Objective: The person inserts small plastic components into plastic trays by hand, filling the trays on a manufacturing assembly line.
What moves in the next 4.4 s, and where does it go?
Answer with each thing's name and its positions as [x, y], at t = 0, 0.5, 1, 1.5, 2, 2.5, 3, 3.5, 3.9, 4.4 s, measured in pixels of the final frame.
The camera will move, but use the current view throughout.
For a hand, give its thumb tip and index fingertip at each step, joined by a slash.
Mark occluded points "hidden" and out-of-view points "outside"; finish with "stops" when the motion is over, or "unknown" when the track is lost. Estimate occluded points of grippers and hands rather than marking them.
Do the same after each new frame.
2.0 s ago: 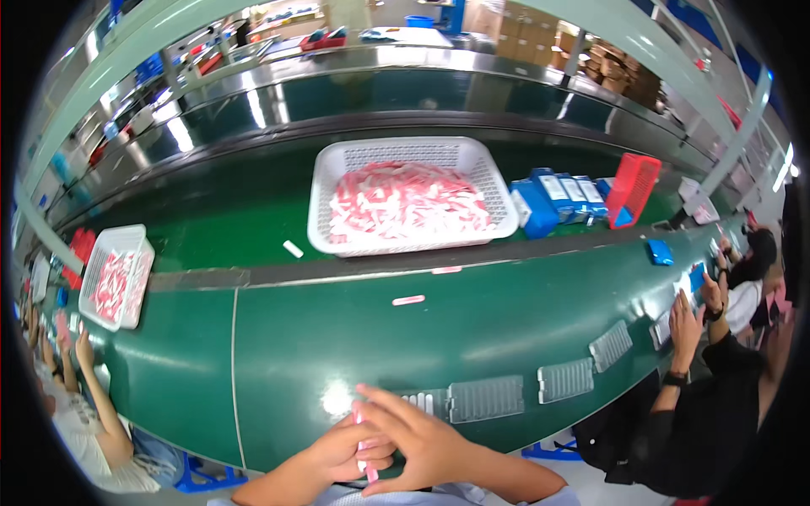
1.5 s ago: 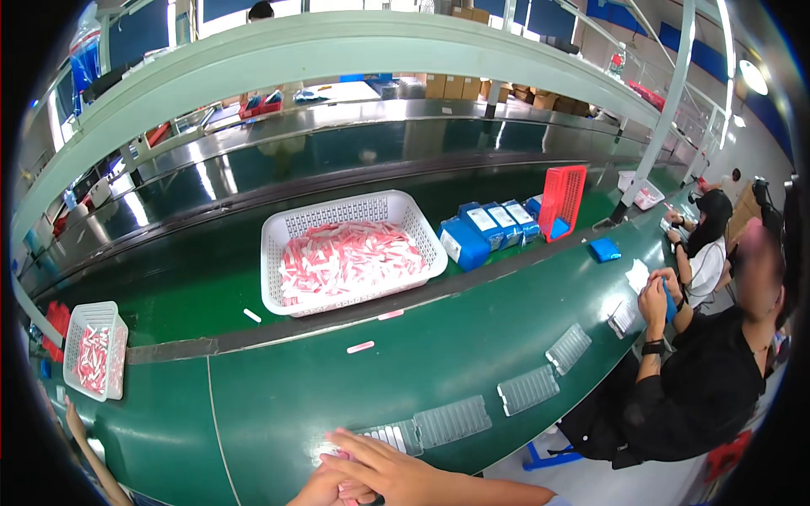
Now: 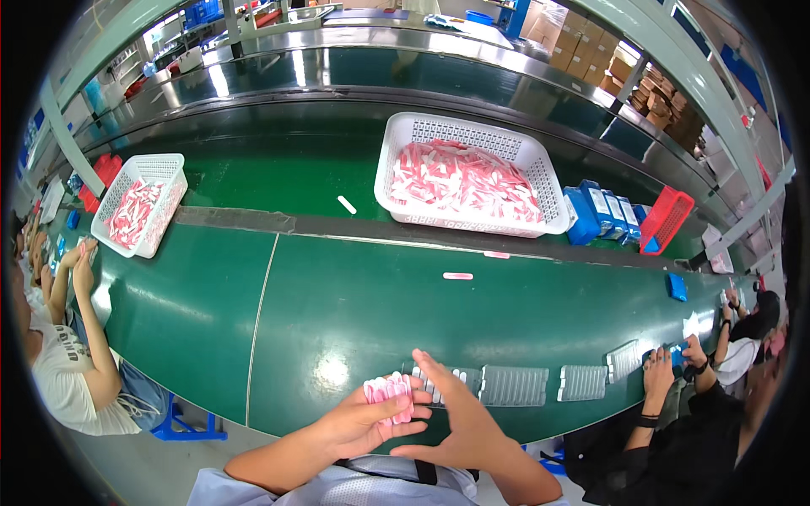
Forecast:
bunch of pink and white plastic strips: [389, 396] [396, 406] [361, 392] [377, 396] [359, 398] [374, 383] [416, 403] [401, 408] [397, 401] [395, 409]
clear slotted plastic tray: [442, 385] [442, 385] [442, 385] [442, 385] [440, 391] [522, 316] [553, 313] stops
clear slotted plastic tray: [514, 386] [514, 386] [514, 386] [514, 386] [514, 386] [514, 386] [514, 386] [508, 390] [448, 383] [444, 383]
pink and white plastic strip: hidden [418, 406] [462, 377] [468, 391] hidden hidden hidden hidden hidden hidden
pink and white plastic strip: hidden hidden hidden hidden hidden hidden hidden [497, 381] [430, 382] [426, 380]
left hand: [404, 400]/[420, 387] [415, 423]/[433, 408] [386, 405]/[395, 389] [398, 406]/[409, 394] [380, 412]/[390, 396] [392, 394]/[404, 376] [436, 420]/[448, 404] [423, 421]/[433, 406] [419, 416]/[430, 401] [413, 427]/[427, 409]
right hand: [399, 450]/[419, 364] [421, 412]/[422, 394] [468, 391]/[470, 383] [464, 425]/[474, 405] [457, 416]/[460, 394] [543, 338]/[543, 318] [456, 415]/[459, 389] [500, 412]/[502, 398] [432, 417]/[433, 401] [440, 417]/[447, 395]

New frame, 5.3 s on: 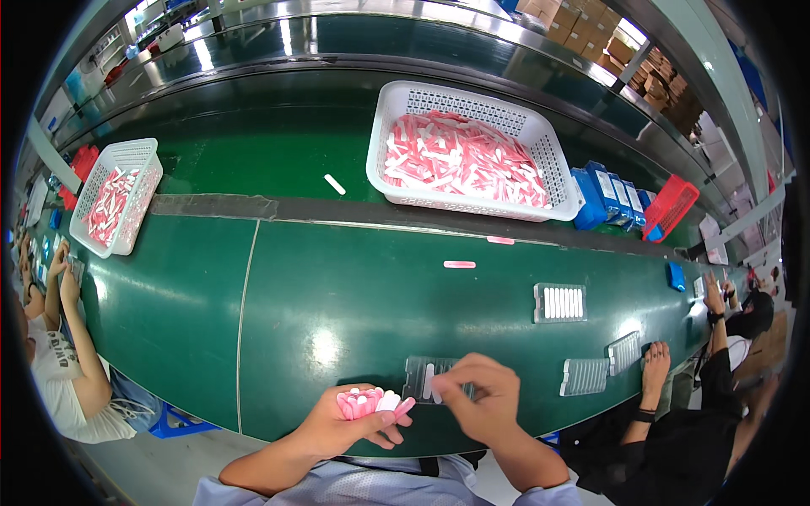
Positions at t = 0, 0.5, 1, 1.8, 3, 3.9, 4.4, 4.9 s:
bunch of pink and white plastic strips: [370, 404] [362, 402] [361, 405] [375, 414] [376, 423] [369, 415] [372, 418] [376, 412]
pink and white plastic strip: [437, 390] [442, 404] [468, 378] [431, 380] stops
left hand: [394, 416]/[402, 406] [382, 412]/[389, 401] [381, 415]/[386, 405] [397, 425]/[402, 413] [403, 441]/[414, 405] [392, 428]/[404, 423] [393, 432]/[407, 420] [399, 422]/[410, 418]
right hand: [434, 389]/[432, 384] [458, 415]/[464, 413] [485, 381]/[489, 383] [433, 412]/[434, 394] [405, 432]/[402, 417] [413, 431]/[409, 413] [438, 432]/[428, 424] [420, 423]/[410, 409]

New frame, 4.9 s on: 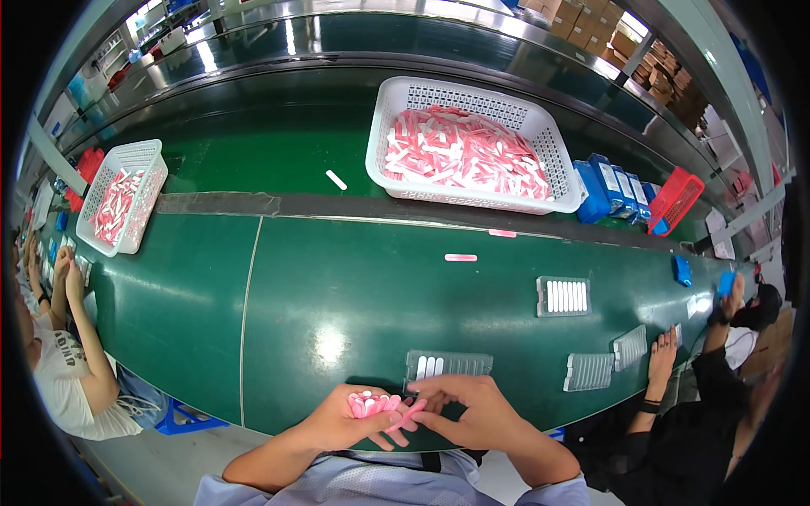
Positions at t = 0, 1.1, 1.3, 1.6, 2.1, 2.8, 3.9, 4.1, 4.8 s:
bunch of pink and white plastic strips: [377, 406] [374, 394] [381, 403] [370, 398] [393, 400] [379, 396] [375, 399] [375, 398] [388, 409]
left hand: [400, 416]/[411, 412] [390, 399]/[402, 396] [409, 410]/[416, 408] [388, 404]/[399, 398] [419, 408]/[429, 401] [396, 402]/[407, 397] [390, 402]/[405, 398] [389, 401]/[404, 397] [407, 417]/[418, 411]
right hand: [419, 416]/[410, 402] [447, 381]/[448, 350] [455, 389]/[455, 379] [469, 391]/[464, 385] [448, 405]/[445, 398] [462, 406]/[464, 379] [463, 409]/[465, 393] [459, 412]/[461, 388] [477, 390]/[489, 378]

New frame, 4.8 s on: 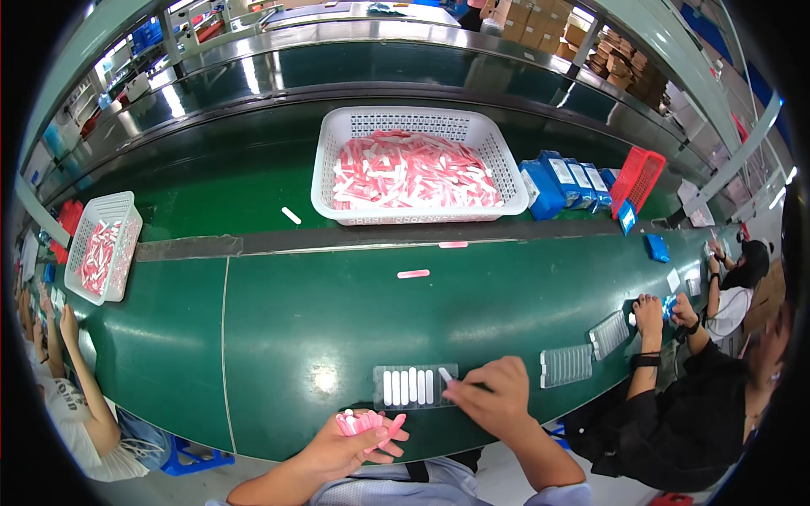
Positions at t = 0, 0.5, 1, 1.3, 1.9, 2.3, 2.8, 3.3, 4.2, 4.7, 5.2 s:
bunch of pink and white plastic strips: [366, 424] [382, 424] [365, 430] [378, 428] [358, 416] [325, 412] [309, 380] [304, 378] [318, 383] [306, 376] [309, 378]
clear slotted plastic tray: [415, 386] [415, 386] [415, 386] [415, 386] [415, 386] [415, 386] [415, 388] [463, 331] [515, 311] stops
clear slotted plastic tray: [566, 366] [566, 366] [566, 366] [566, 366] [566, 366] [566, 366] [566, 366] [566, 366] [468, 376] [418, 365] [418, 365]
pink and white plastic strip: hidden [413, 426] [474, 373] [454, 371] [445, 384] [437, 386] hidden hidden hidden hidden hidden
left hand: [384, 430]/[396, 424] [401, 430]/[413, 425] [388, 434]/[396, 429] [398, 432]/[408, 426] [383, 419]/[392, 414] [348, 410]/[358, 405] [335, 381]/[344, 377] [328, 379]/[336, 375] [344, 386]/[353, 383] [328, 377]/[341, 371] [333, 377]/[343, 375]
right hand: [450, 397]/[458, 385] [428, 426]/[428, 403] [493, 365]/[491, 370] [466, 367]/[466, 363] [455, 384]/[445, 350] [451, 416]/[444, 377] [435, 441]/[418, 400] [476, 360]/[472, 310] [486, 385]/[511, 355] [391, 428]/[384, 418] [379, 435]/[406, 421]

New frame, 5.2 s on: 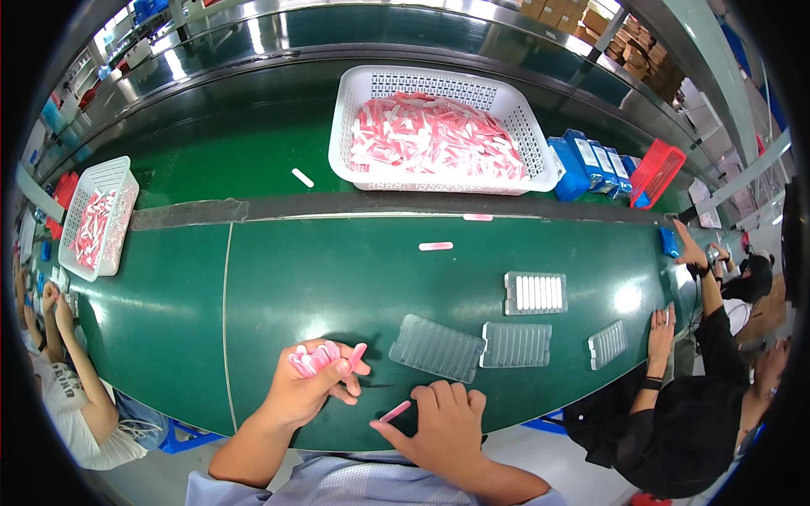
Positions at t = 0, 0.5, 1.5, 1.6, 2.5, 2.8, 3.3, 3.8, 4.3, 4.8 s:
bunch of pink and white plastic strips: [320, 359] [325, 362] [330, 361] [330, 361] [334, 398] [336, 395] [345, 398] [362, 400] [355, 400] [360, 404]
clear slotted plastic tray: [435, 348] [435, 348] [430, 345] [431, 344] [420, 366] stops
pink and white plastic strip: [395, 411] [437, 391] [413, 339] [414, 340] [391, 369] stops
pink and white plastic strip: hidden hidden [368, 356] [368, 357] [411, 350] [402, 367] stops
pink and white plastic strip: hidden hidden hidden hidden hidden hidden [420, 349] [408, 362] stops
left hand: [347, 359]/[357, 356] [352, 365]/[362, 361] [354, 363]/[368, 357] [354, 363]/[369, 357] [360, 401]/[371, 394] [358, 396]/[369, 390] [371, 402]/[382, 393] [385, 404]/[397, 395] [378, 402]/[389, 397] [388, 409]/[399, 398]
right hand: [391, 419]/[420, 404] [434, 397]/[441, 391] [419, 350]/[421, 321] [425, 347]/[430, 322] [426, 349]/[423, 345] [405, 363]/[396, 338] [430, 361]/[431, 354] [408, 402]/[407, 381] [424, 364]/[420, 342] [414, 401]/[418, 392]

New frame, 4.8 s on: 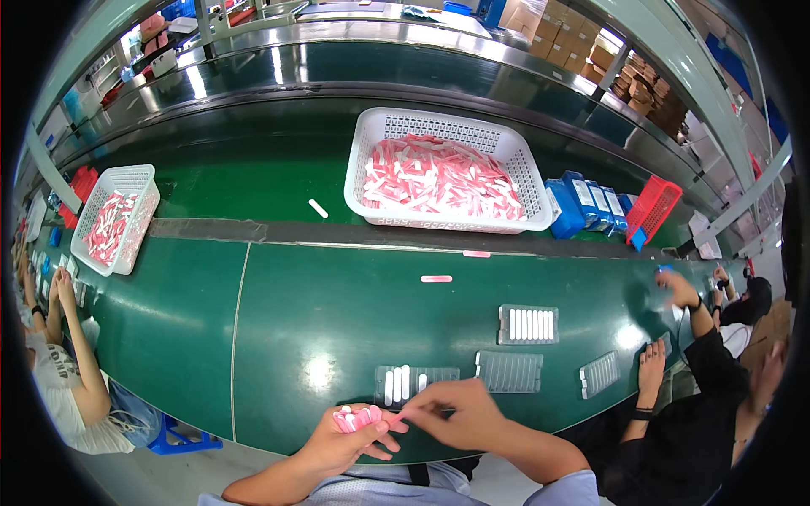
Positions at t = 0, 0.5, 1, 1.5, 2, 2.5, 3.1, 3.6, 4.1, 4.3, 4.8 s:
bunch of pink and white plastic strips: [358, 419] [355, 419] [365, 419] [363, 415] [370, 419] [366, 411] [376, 413] [352, 408] [349, 410] [343, 409] [337, 407]
pink and white plastic strip: hidden hidden [420, 409] [442, 396] [441, 395] [441, 395] [441, 395] [441, 395] hidden hidden hidden
left hand: [384, 425]/[396, 416] [383, 428]/[390, 419] [387, 424]/[398, 420] [382, 419]/[395, 414] [390, 422]/[399, 420] [388, 415]/[397, 410] [394, 410]/[407, 407] [368, 407]/[380, 402] [366, 407]/[373, 407] [359, 406]/[371, 406] [351, 405]/[365, 406]
right hand: [410, 417]/[414, 409] [416, 414]/[427, 392] [437, 405]/[438, 398] [446, 414]/[449, 399] [474, 383]/[475, 379] [453, 412]/[456, 407] [456, 397]/[456, 392] [442, 409]/[443, 403] [447, 413]/[446, 389] [448, 422]/[449, 397] [415, 428]/[403, 388]

